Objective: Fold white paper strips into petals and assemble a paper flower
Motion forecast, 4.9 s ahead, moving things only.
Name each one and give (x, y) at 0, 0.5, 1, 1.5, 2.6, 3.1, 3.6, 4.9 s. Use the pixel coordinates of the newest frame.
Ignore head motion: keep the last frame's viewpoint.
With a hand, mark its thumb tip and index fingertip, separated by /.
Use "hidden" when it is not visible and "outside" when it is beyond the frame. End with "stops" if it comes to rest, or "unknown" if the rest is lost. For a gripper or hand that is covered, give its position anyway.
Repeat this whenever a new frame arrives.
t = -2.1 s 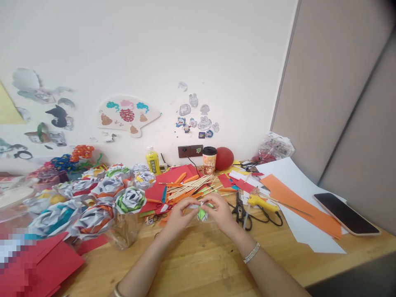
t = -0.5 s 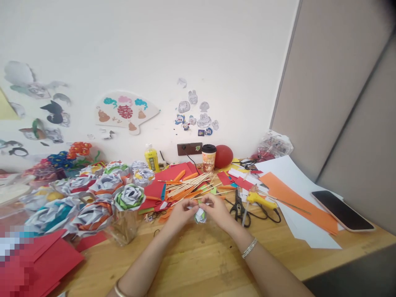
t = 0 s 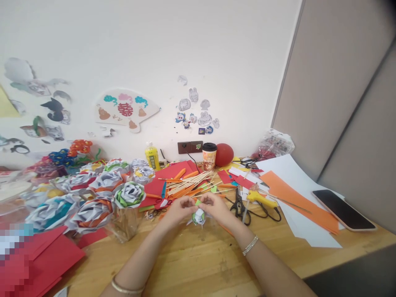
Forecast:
small green and white paper flower with loose white petals: (199, 216) (198, 217) (199, 217) (198, 218) (195, 216) (196, 215) (192, 213) (189, 202)
left hand: (199, 209)/(195, 208) (199, 208)/(196, 208) (198, 209)/(198, 210) (199, 206)/(198, 208) (197, 204)/(195, 210) (196, 203)/(194, 209) (192, 200)/(190, 206) (189, 191)/(188, 195)
right hand: (199, 206)/(201, 203) (198, 207)/(199, 205) (200, 208)/(199, 206) (198, 207)/(197, 209) (200, 206)/(197, 208) (198, 205)/(196, 210) (197, 209)/(191, 208) (208, 198)/(204, 190)

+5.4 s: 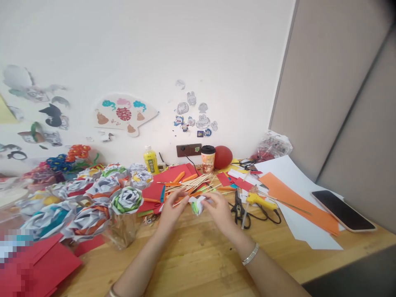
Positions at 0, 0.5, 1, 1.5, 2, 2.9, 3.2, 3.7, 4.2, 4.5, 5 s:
small green and white paper flower with loose white petals: (197, 206) (201, 208) (200, 214) (197, 220) (199, 228) (195, 224) (193, 224) (191, 222) (192, 222) (197, 217) (192, 216)
left hand: (190, 197)/(189, 191) (199, 208)/(201, 201) (197, 207)/(198, 205) (196, 213)/(196, 212) (200, 220)/(194, 218) (196, 210)/(194, 214) (197, 212)/(193, 215) (192, 211)/(190, 212) (194, 211)/(191, 213) (196, 205)/(192, 211) (193, 203)/(190, 208)
right hand: (202, 201)/(200, 196) (202, 203)/(200, 201) (200, 204)/(199, 202) (196, 210)/(198, 208) (196, 217)/(200, 215) (198, 213)/(197, 213) (195, 214)/(197, 219) (193, 216)/(189, 222) (196, 212)/(191, 214) (196, 207)/(195, 210) (197, 216)/(191, 219)

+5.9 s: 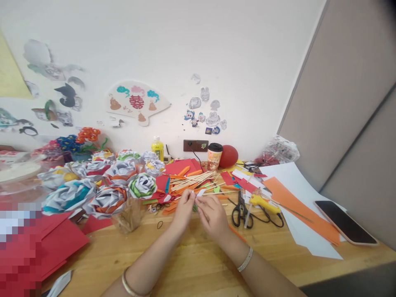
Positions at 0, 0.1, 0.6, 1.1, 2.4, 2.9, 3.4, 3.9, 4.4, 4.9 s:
small green and white paper flower with loose white petals: (197, 203) (197, 202) (199, 200) (201, 206) (206, 220) (203, 221) (204, 219) (204, 216) (200, 213) (203, 208)
left hand: (197, 192)/(194, 199) (197, 192)/(194, 199) (198, 191)/(196, 195) (202, 199)/(201, 196) (207, 211)/(203, 211) (202, 211)/(200, 213) (204, 208)/(200, 213) (203, 201)/(201, 205) (204, 198)/(197, 202) (205, 199)/(205, 204)
right hand: (201, 210)/(192, 201) (203, 208)/(194, 198) (213, 195)/(210, 189) (206, 198)/(204, 196) (205, 210)/(205, 208) (204, 210)/(206, 209) (205, 208)/(205, 209) (204, 205)/(203, 208) (202, 205)/(200, 207) (207, 201)/(204, 199)

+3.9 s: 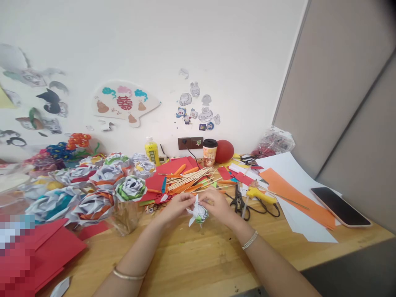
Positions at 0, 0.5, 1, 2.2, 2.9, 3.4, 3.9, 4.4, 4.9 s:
small green and white paper flower with loose white petals: (199, 213) (195, 211) (198, 205) (195, 209) (193, 201) (196, 193) (197, 193) (193, 190) (193, 195)
left hand: (198, 198)/(196, 202) (199, 195)/(193, 200) (200, 196)/(200, 201) (198, 197)/(194, 201) (191, 190)/(194, 193) (190, 189)/(189, 187) (200, 200)/(187, 178) (196, 192)/(192, 185) (198, 194)/(195, 195)
right hand: (199, 202)/(199, 205) (197, 202)/(195, 205) (202, 197)/(199, 196) (199, 207)/(191, 201) (203, 200)/(194, 193) (194, 203)/(196, 184) (203, 199)/(199, 183) (202, 196)/(201, 182) (202, 194)/(197, 193)

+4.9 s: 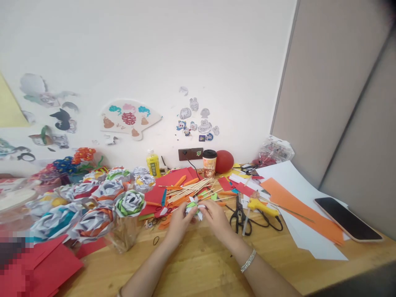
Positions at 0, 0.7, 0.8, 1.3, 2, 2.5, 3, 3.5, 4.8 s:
left hand: (198, 208)/(195, 209) (199, 206)/(197, 210) (198, 206)/(197, 209) (197, 210)/(196, 201) (197, 208)/(200, 204) (195, 208)/(193, 205) (197, 208)/(196, 207) (197, 210)/(198, 200) (196, 209)/(197, 204)
right hand: (201, 208)/(197, 206) (200, 213)/(194, 214) (201, 212)/(195, 214) (202, 209)/(200, 205) (201, 215)/(195, 216) (194, 227)/(195, 212) (201, 217)/(199, 221) (205, 206)/(204, 200) (201, 215)/(197, 217)

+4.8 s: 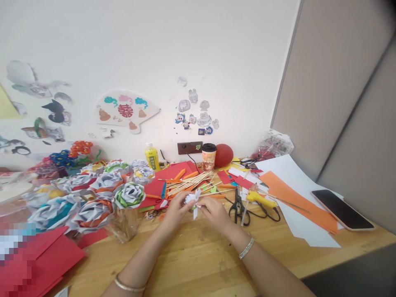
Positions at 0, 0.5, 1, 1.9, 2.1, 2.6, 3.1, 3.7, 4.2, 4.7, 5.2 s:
right hand: (200, 207)/(196, 208) (200, 206)/(198, 209) (203, 199)/(202, 196) (200, 208)/(196, 210) (201, 202)/(201, 203) (196, 210)/(194, 207) (198, 208)/(195, 210) (199, 207)/(195, 209) (201, 205)/(198, 206) (196, 210)/(194, 205) (199, 208)/(195, 206)

